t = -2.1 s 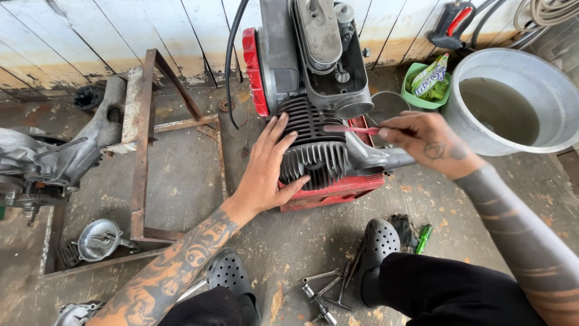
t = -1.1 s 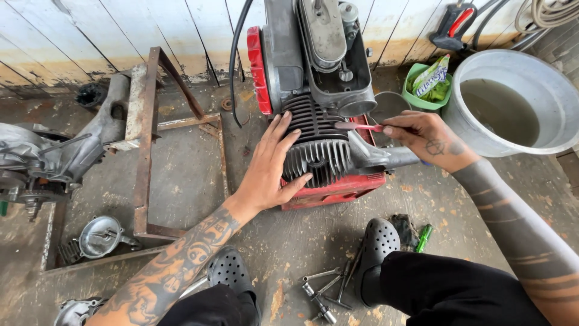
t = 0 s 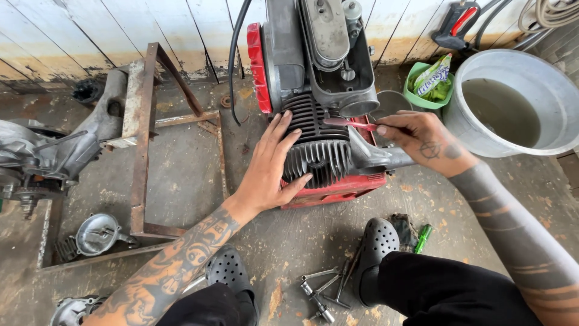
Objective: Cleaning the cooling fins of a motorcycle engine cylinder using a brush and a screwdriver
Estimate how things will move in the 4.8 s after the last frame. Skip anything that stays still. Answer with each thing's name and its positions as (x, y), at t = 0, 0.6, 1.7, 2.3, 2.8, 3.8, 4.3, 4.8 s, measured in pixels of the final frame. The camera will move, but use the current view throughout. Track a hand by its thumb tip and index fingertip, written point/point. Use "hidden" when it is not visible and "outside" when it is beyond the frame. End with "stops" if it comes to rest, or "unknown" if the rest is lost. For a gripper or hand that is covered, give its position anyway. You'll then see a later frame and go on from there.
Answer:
pink toothbrush: (365, 126) (365, 125) (373, 123) (375, 126) (387, 129) (370, 131) (389, 131) (364, 131)
right hand: (382, 133)/(377, 126) (379, 131)/(374, 124) (389, 127)/(384, 122) (384, 128)/(377, 123) (398, 136)/(393, 125) (387, 136)/(382, 129) (407, 137)/(399, 129) (381, 137)/(376, 128)

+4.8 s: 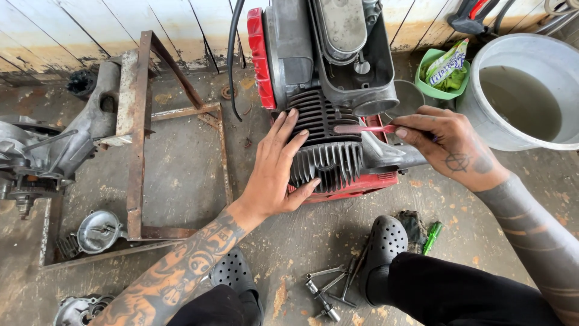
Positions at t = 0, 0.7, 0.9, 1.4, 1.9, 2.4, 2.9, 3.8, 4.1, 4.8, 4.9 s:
pink toothbrush: (380, 129) (376, 132) (385, 130) (381, 128) (389, 127) (381, 127) (380, 142) (381, 130) (360, 128) (367, 107) (345, 114)
left hand: (319, 178)/(306, 131) (318, 178)/(307, 132) (320, 178)/(307, 133) (319, 177)/(306, 132) (319, 177)/(307, 132) (319, 177)/(307, 132) (320, 180)/(308, 131) (311, 188)/(295, 144) (305, 187)/(288, 142) (294, 184)/(275, 143) (294, 185)/(277, 143)
right hand: (400, 135)/(394, 125) (393, 140)/(386, 130) (402, 137)/(393, 131) (399, 134)/(393, 123) (411, 132)/(406, 123) (403, 133)/(396, 121) (390, 147)/(379, 143) (421, 139)/(411, 119) (388, 132)/(379, 115) (387, 102)/(384, 92) (365, 110)/(358, 104)

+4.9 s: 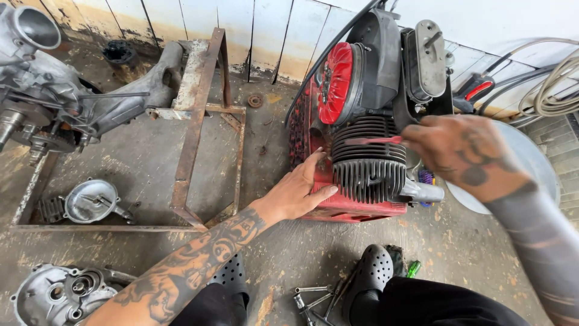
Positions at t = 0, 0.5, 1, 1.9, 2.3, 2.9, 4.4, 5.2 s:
pink toothbrush: (395, 140) (436, 138) (415, 156) (323, 179) (336, 188) (333, 189) (295, 192) (339, 193)
left hand: (332, 190)/(319, 152) (335, 191)/(323, 154) (351, 169)/(340, 157) (354, 136)/(351, 123) (360, 139)/(356, 129) (358, 140)/(356, 129) (318, 164)/(316, 153) (363, 149)/(366, 133)
right hand: (414, 141)/(408, 135) (461, 136)/(462, 140) (431, 188)/(422, 159) (423, 227)/(413, 197) (420, 229)/(408, 200) (421, 236)/(407, 206) (414, 240)/(398, 210) (413, 242)/(401, 212)

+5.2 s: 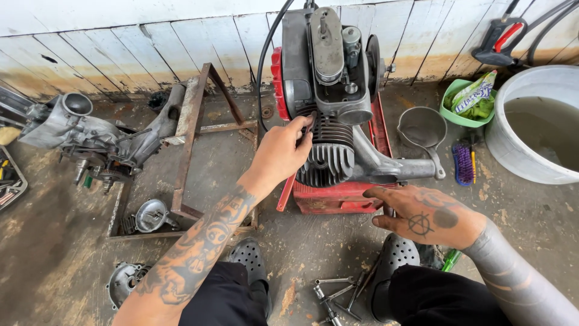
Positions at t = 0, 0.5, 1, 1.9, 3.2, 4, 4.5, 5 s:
pink toothbrush: (291, 183) (312, 181) (303, 182) (301, 186) (284, 185) (263, 170) (298, 187) (310, 188)
left hand: (307, 138)/(309, 123) (315, 138)/(313, 124) (309, 138)/(310, 122) (311, 138)/(312, 120) (287, 147)/(291, 131) (269, 132)/(269, 110) (308, 146)/(311, 126) (311, 151)/(317, 133)

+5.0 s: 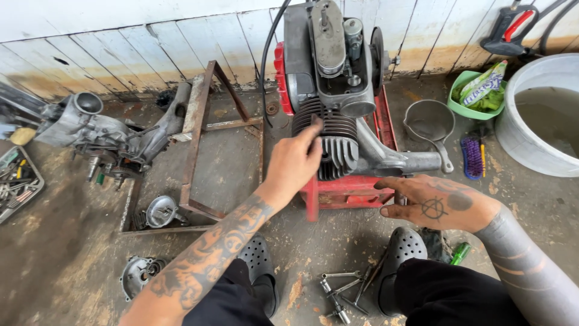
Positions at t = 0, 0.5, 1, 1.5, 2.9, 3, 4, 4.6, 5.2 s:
pink toothbrush: (313, 181) (318, 178) (306, 184) (283, 191) (270, 141) (266, 136) (251, 130) (266, 142) (208, 170)
left hand: (314, 144)/(320, 126) (320, 145)/(313, 114) (313, 145)/(315, 116) (300, 142)/(305, 117) (292, 139)/(306, 117) (289, 138)/(301, 116) (276, 124)/(292, 101) (302, 124)/(318, 99) (225, 165)/(230, 166)

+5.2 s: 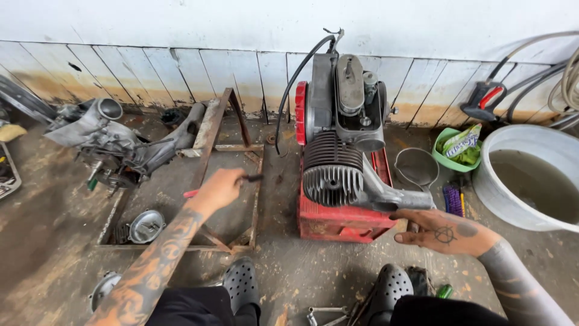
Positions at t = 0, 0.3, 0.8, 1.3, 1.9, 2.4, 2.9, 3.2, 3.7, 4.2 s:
pink toothbrush: (223, 186) (303, 190) (399, 192) (379, 186) (371, 178) (369, 179) (381, 186) (382, 185) (384, 185) (386, 177)
left hand: (239, 183)/(244, 185) (301, 174)/(307, 168) (332, 189)/(322, 157) (336, 177)/(310, 163) (327, 162)/(309, 138) (321, 161)/(311, 136) stops
right hand: (399, 241)/(393, 219) (368, 242)/(362, 204) (410, 216)/(408, 192) (394, 200)/(392, 189) (374, 194)/(372, 186) (371, 196)/(368, 189) (390, 202)/(385, 192) (390, 200)/(388, 191) (394, 197)/(391, 188) (398, 189)/(395, 180)

